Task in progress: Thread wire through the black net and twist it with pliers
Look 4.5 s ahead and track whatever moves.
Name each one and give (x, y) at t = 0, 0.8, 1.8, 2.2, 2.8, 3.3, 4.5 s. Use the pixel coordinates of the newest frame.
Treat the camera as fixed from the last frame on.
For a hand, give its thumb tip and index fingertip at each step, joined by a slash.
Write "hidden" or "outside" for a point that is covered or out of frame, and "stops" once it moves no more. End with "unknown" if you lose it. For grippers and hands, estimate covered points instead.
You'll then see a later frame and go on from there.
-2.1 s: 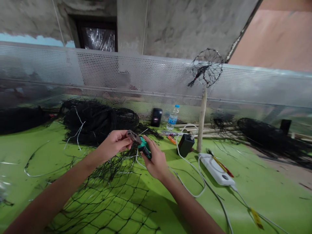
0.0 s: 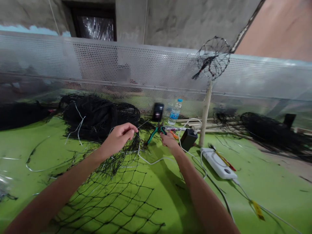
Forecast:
black wide-mesh net: (113, 192) (114, 192) (114, 195) (115, 196) (115, 200) (108, 198) (115, 187)
thin silver wire: (139, 127) (141, 142) (144, 148) (150, 134) (160, 134) (133, 152) (141, 100)
left hand: (135, 131)/(138, 133) (133, 137)/(135, 139) (138, 149)/(139, 153) (143, 138)/(143, 140) (156, 135)/(153, 131) (125, 153)/(127, 153) (124, 106)/(126, 109)
right hand: (157, 132)/(159, 131) (146, 147)/(148, 155) (149, 150)/(148, 156) (165, 129)/(163, 131) (166, 128)/(166, 131) (142, 152)/(142, 150) unknown

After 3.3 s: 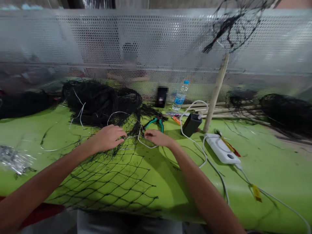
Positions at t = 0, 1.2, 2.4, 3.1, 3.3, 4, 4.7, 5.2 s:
black wide-mesh net: (110, 174) (104, 165) (116, 167) (116, 158) (116, 158) (121, 160) (118, 161) (117, 159)
thin silver wire: (133, 136) (129, 78) (139, 73) (143, 87) (135, 83) (136, 82) (145, 91) (143, 83)
left hand: (124, 138)/(127, 137) (110, 85)/(116, 91) (104, 85)/(112, 85) (117, 96)/(124, 91) (115, 94)/(121, 89) (122, 96)/(124, 86) (120, 94)/(124, 90) (118, 94)/(121, 82)

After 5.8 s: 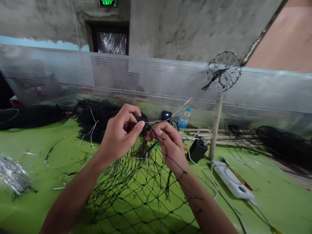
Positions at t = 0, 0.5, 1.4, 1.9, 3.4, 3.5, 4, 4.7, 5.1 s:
black wide-mesh net: (141, 183) (139, 185) (135, 176) (136, 179) (134, 181) (133, 181) (138, 180) (140, 179) (137, 177)
thin silver wire: (167, 120) (166, 117) (164, 120) (168, 120) (171, 118) (171, 118) (177, 121) (173, 119) (171, 120)
left hand: (143, 122)/(140, 118) (143, 123)/(148, 122) (143, 129)/(150, 122) (144, 129)/(151, 124) (146, 122)/(145, 131) (146, 123)/(148, 127) (147, 124)/(153, 125) (152, 125)/(150, 140) (150, 128)/(146, 141)
right hand: (155, 128)/(155, 134) (152, 136)/(152, 140) (155, 128)/(150, 129) (154, 130)/(149, 131) (153, 129)/(143, 133) (153, 130)/(143, 132) (154, 125)/(151, 125) (156, 130)/(148, 134) (154, 131)/(147, 135)

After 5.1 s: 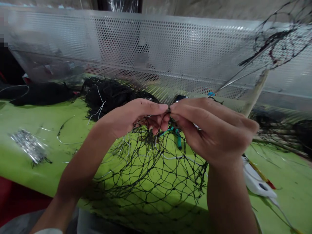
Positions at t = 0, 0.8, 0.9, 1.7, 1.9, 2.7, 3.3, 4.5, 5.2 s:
black wide-mesh net: (151, 169) (151, 169) (152, 169) (153, 172) (152, 170) (155, 168) (157, 170) (159, 170) (165, 172)
thin silver wire: (211, 96) (207, 98) (200, 100) (222, 97) (219, 96) (216, 95) (209, 97) (206, 101) (201, 106)
left hand: (172, 109)/(165, 126) (168, 116)/(162, 120) (167, 114)/(159, 121) (172, 107)/(171, 117) (171, 108)/(175, 111) (169, 107)/(175, 104) (168, 118)/(170, 115) (180, 120)/(168, 126) (172, 134)/(166, 131)
right hand: (177, 113)/(168, 118) (175, 112)/(167, 117) (174, 112)/(167, 116) (184, 111)/(175, 115) (182, 112)/(171, 117) (182, 104)/(177, 107) (180, 106)/(176, 108) (176, 116)/(170, 121) (171, 120)/(167, 126)

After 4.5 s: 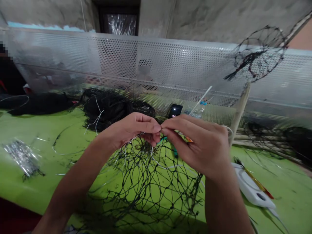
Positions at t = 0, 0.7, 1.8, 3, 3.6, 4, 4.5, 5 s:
black wide-mesh net: (150, 179) (156, 181) (156, 184) (149, 180) (151, 178) (149, 181) (149, 181) (152, 182)
thin silver wire: (189, 114) (186, 118) (210, 116) (189, 111) (188, 112) (188, 116) (188, 118) (198, 115)
left hand: (168, 130)/(159, 136) (162, 143)/(158, 140) (166, 119)/(170, 133) (155, 120)/(158, 122) (162, 124)/(155, 136) (159, 137)/(155, 138) (156, 130)/(152, 137) (160, 127)/(156, 130)
right hand: (166, 127)/(160, 131) (161, 130)/(157, 136) (179, 129)/(168, 131) (164, 120)/(160, 122) (164, 126)/(158, 128) (164, 131)/(157, 131) (165, 126)/(158, 129) (167, 124)/(164, 125)

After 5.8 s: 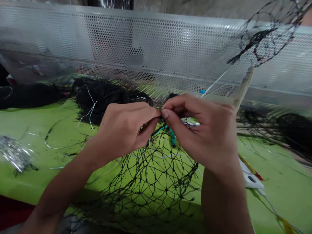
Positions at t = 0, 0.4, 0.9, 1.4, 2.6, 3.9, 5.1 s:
black wide-mesh net: (152, 174) (150, 173) (144, 175) (140, 174) (139, 171) (143, 170) (142, 173)
thin silver wire: (200, 98) (211, 96) (207, 89) (196, 98) (186, 94) (192, 90) (195, 97)
left hand: (157, 117)/(154, 127) (157, 116)/(157, 120) (155, 113)/(154, 117) (151, 112)/(150, 116) (146, 112)/(143, 123) (150, 112)/(142, 123) (151, 111)/(150, 113)
right hand: (166, 109)/(165, 116) (168, 109)/(167, 112) (165, 108)/(159, 101) (164, 109)/(155, 105) (152, 116)/(146, 108) (157, 110)/(150, 114) (157, 115)/(154, 108)

